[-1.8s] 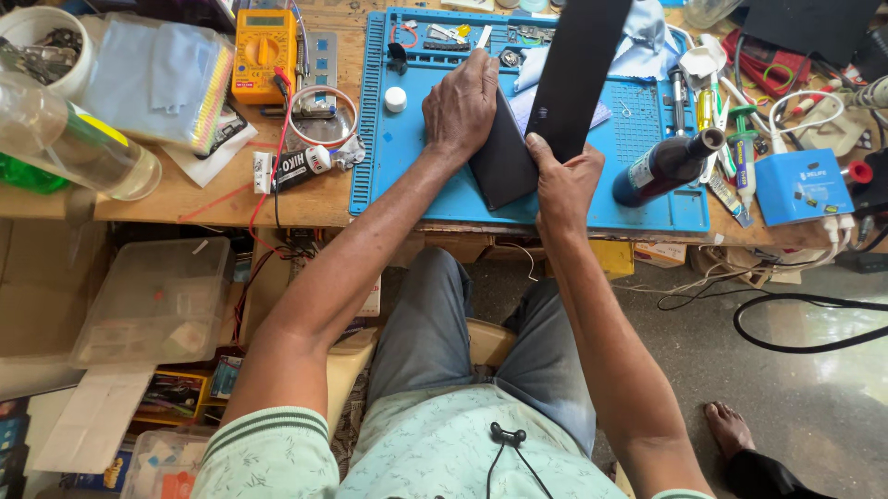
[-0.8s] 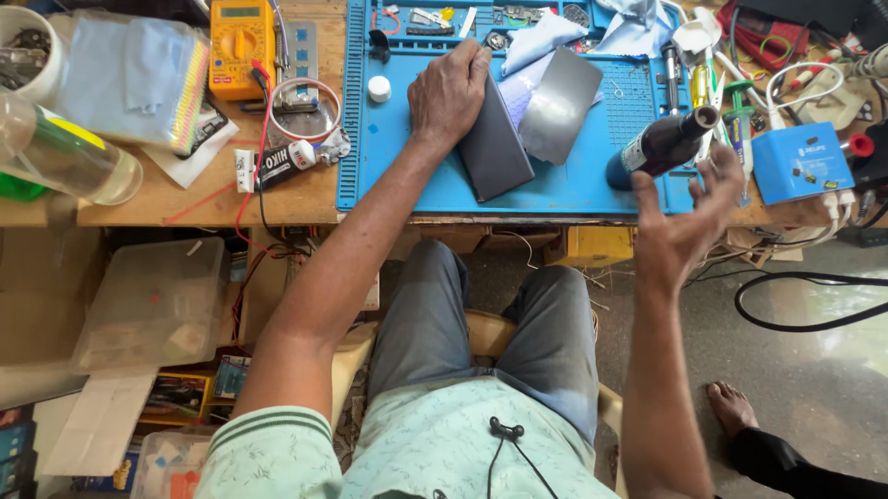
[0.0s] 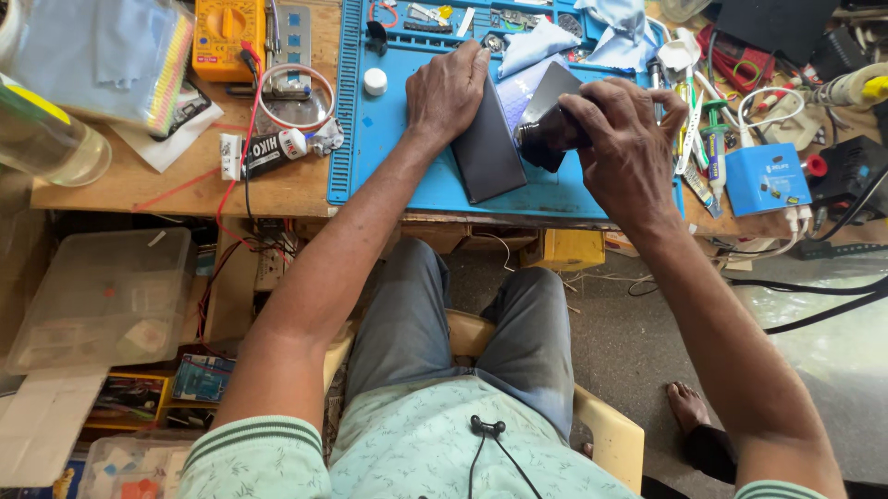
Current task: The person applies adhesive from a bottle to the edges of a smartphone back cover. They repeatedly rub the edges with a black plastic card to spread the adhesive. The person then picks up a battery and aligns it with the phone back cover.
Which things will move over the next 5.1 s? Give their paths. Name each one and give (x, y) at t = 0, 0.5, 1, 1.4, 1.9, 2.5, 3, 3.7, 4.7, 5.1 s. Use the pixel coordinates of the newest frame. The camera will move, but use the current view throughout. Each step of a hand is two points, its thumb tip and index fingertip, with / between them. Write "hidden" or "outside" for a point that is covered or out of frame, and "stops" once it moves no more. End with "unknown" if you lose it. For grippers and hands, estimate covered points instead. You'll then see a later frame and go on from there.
black plastic card with yellow print on one side: (555, 97) (555, 97) (555, 97) (555, 97) (555, 97) (558, 113) (564, 81) (574, 78) (578, 81) (569, 53)
dark glass bottle: (562, 128) (560, 124) (558, 121) (557, 122) (646, 146) (651, 155) stops
right hand: (585, 139)/(567, 106) (585, 126)/(566, 108) (588, 127)/(566, 108) (586, 127)/(565, 107) (603, 156)/(670, 123) (565, 150)/(551, 148) (518, 139)/(523, 145) (520, 137)/(521, 139) (515, 131)/(548, 147) (503, 110)/(505, 118)

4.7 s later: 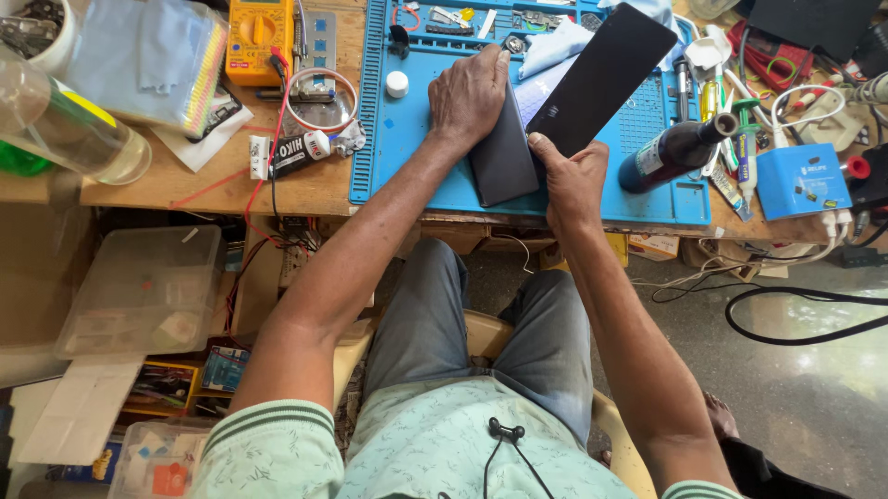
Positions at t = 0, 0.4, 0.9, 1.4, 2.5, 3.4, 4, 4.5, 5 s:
dark smartphone: (501, 144) (502, 146) (500, 141) (502, 133) (503, 131) (522, 132) (518, 79) (518, 67) (518, 58)
black plastic card with yellow print on one side: (599, 82) (590, 53) (592, 89) (623, 120) (606, 137) (623, 135) outside outside outside
left hand: (506, 51)/(496, 78) (508, 52)/(497, 75) (500, 48)/(493, 67) (499, 53)/(490, 48) (501, 164)/(531, 125) (516, 130)/(525, 114) (547, 123)/(500, 50) (544, 110)/(497, 35) (540, 106)/(498, 30)
right hand: (535, 132)/(568, 148) (523, 111)/(525, 119) (533, 152)/(536, 159) (545, 175)/(549, 182) (550, 174)/(556, 173) (557, 165)/(563, 168) (575, 93)/(592, 89) (576, 85)/(588, 66) (570, 79)/(575, 69)

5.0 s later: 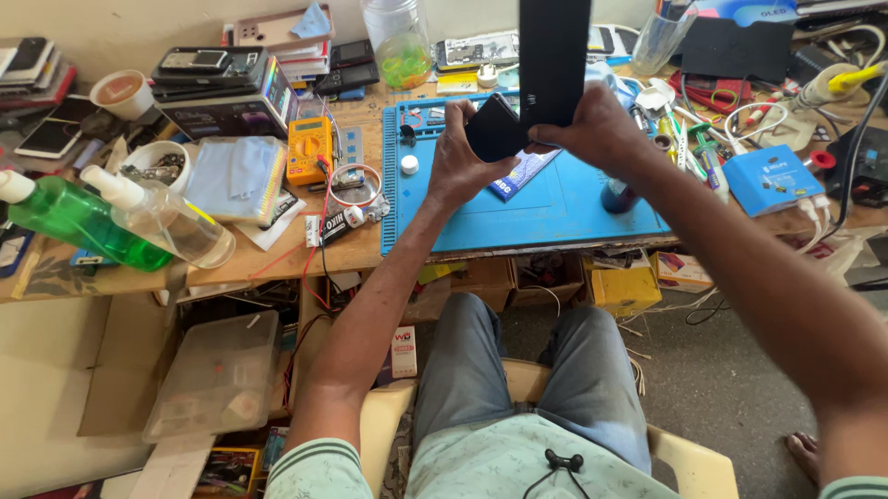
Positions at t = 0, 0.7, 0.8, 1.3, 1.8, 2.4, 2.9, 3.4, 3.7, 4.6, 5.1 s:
dark smartphone: (494, 129) (459, 143) (448, 144) (440, 152) (434, 177) (440, 176) (442, 176) (432, 186) stops
black plastic card with yellow print on one side: (554, 55) (594, 63) (576, 86) (561, 128) (533, 254) (515, 267) (508, 268) (486, 265) (496, 274) (491, 277) (483, 274)
left hand: (518, 159)/(476, 114) (450, 129)/(433, 124) (430, 125)/(420, 124) (405, 155)/(407, 131) (398, 163)/(416, 149) (416, 163)/(407, 145) (417, 162)/(402, 144) (395, 171)/(423, 159) (394, 176)/(429, 162) stops
right hand: (535, 136)/(539, 129) (516, 116)/(516, 107) (506, 139)/(512, 127) (502, 173)/(503, 165) (498, 228)/(499, 219) (502, 243)/(496, 218) (506, 243)/(498, 218) (497, 250)/(493, 223) stops

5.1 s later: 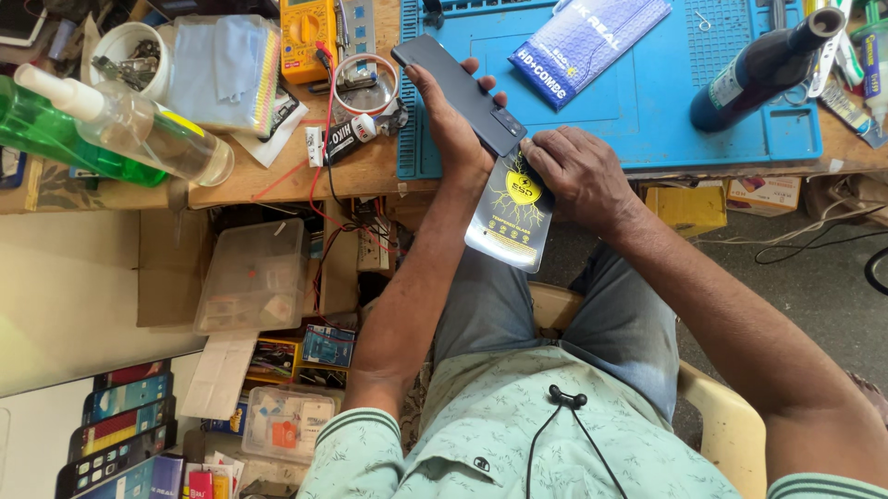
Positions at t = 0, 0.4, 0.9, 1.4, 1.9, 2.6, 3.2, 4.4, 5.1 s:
dark smartphone: (459, 94) (450, 103) (457, 104) (462, 95) (480, 101) (488, 105) (488, 79) (508, 54) (506, 54)
black plastic card with yellow print on one side: (513, 208) (508, 197) (528, 219) (545, 216) (582, 220) (588, 209) (620, 139) stops
dark glass bottle: (760, 75) (760, 75) (760, 75) (760, 75) (760, 75) (760, 75) (760, 75) (580, 81) (562, 79)
left hand: (410, 77)/(452, 58) (396, 84)/(445, 66) (398, 79)/(454, 58) (395, 89)/(462, 40) (418, 81)/(502, 57) (435, 79)/(512, 63) (438, 48)/(500, 24) (483, 18)/outside (481, 19)/outside
right hand: (533, 172)/(526, 146) (538, 183)/(531, 142) (543, 167)/(530, 145) (564, 174)/(553, 168) (557, 173)/(554, 171) (551, 173)/(552, 171) (671, 78)/(723, 30) (624, 66)/(577, 54) (603, 70)/(560, 56)

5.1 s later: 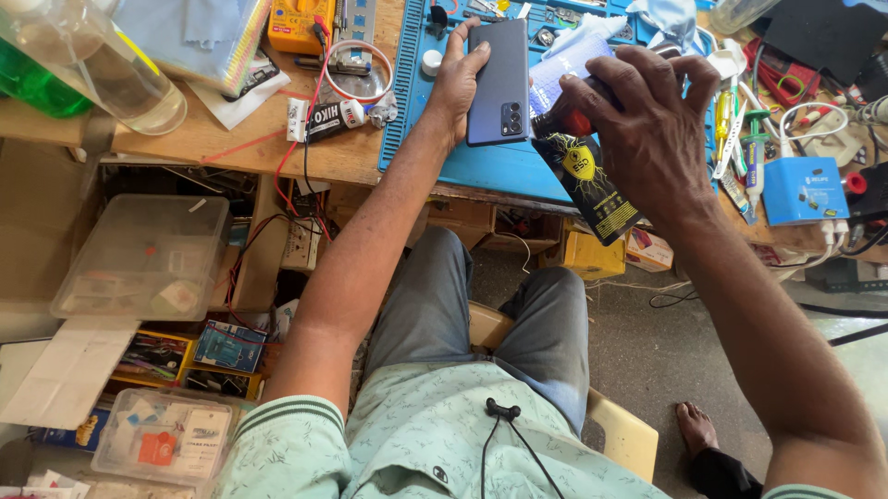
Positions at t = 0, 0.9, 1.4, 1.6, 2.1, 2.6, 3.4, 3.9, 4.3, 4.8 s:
black plastic card with yellow print on one side: (587, 177) (587, 177) (590, 165) (609, 148) (617, 151) (618, 150) (607, 175) (618, 168) (614, 164) (605, 169)
dark glass bottle: (579, 111) (682, 104) (692, 115) stops
left hand: (483, 44)/(479, 18) (482, 43)/(481, 18) (476, 43)/(476, 21) (471, 43)/(471, 23) (433, 31)/(464, 23) (444, 33)/(478, 28) (436, 28)/(458, 21) (443, 31)/(464, 28) (440, 29)/(464, 22) (456, 31)/(478, 20)
right hand: (597, 114)/(568, 93) (640, 120)/(691, 89) (697, 225)/(673, 212) (557, 237)/(551, 197) (547, 141)/(548, 142) (546, 136)/(552, 138) (539, 151)/(540, 152) (553, 143)/(555, 145) (547, 148)/(554, 144) (542, 143)/(578, 132)

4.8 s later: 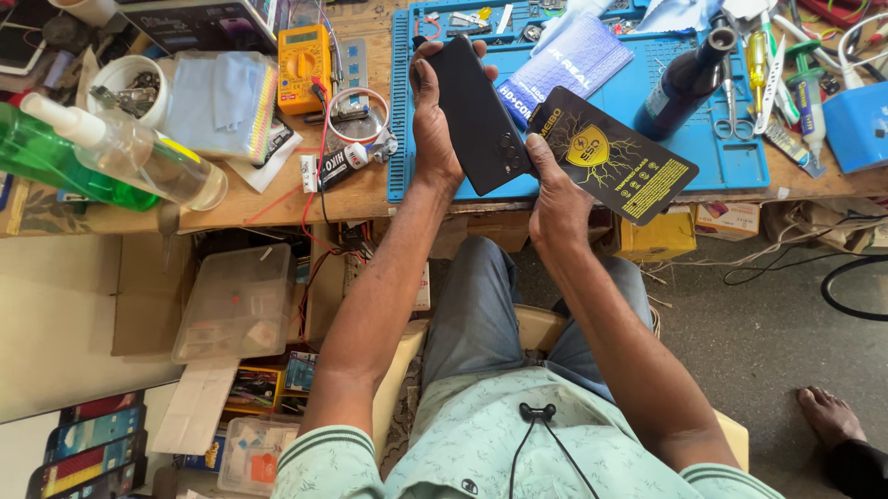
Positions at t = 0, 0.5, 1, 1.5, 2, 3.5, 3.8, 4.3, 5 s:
black plastic card with yellow print on one side: (612, 155) (604, 149) (597, 139) (602, 132) (609, 162) (612, 157) (606, 160) (612, 119) (586, 145)
left hand: (422, 64)/(441, 48) (414, 62)/(432, 44) (423, 66)/(443, 48) (422, 67)/(442, 53) (421, 71)/(437, 57) (432, 64)/(446, 47) (442, 65)/(448, 47) (447, 61)/(446, 47) (454, 53)/(450, 59)
right hand: (536, 144)/(578, 123) (529, 138)/(569, 119) (527, 126)/(559, 110) (526, 128)/(545, 105) (533, 149)/(549, 137) (535, 151)/(561, 131) (531, 148)/(564, 127) (533, 137)/(540, 134) (515, 141)/(531, 129)

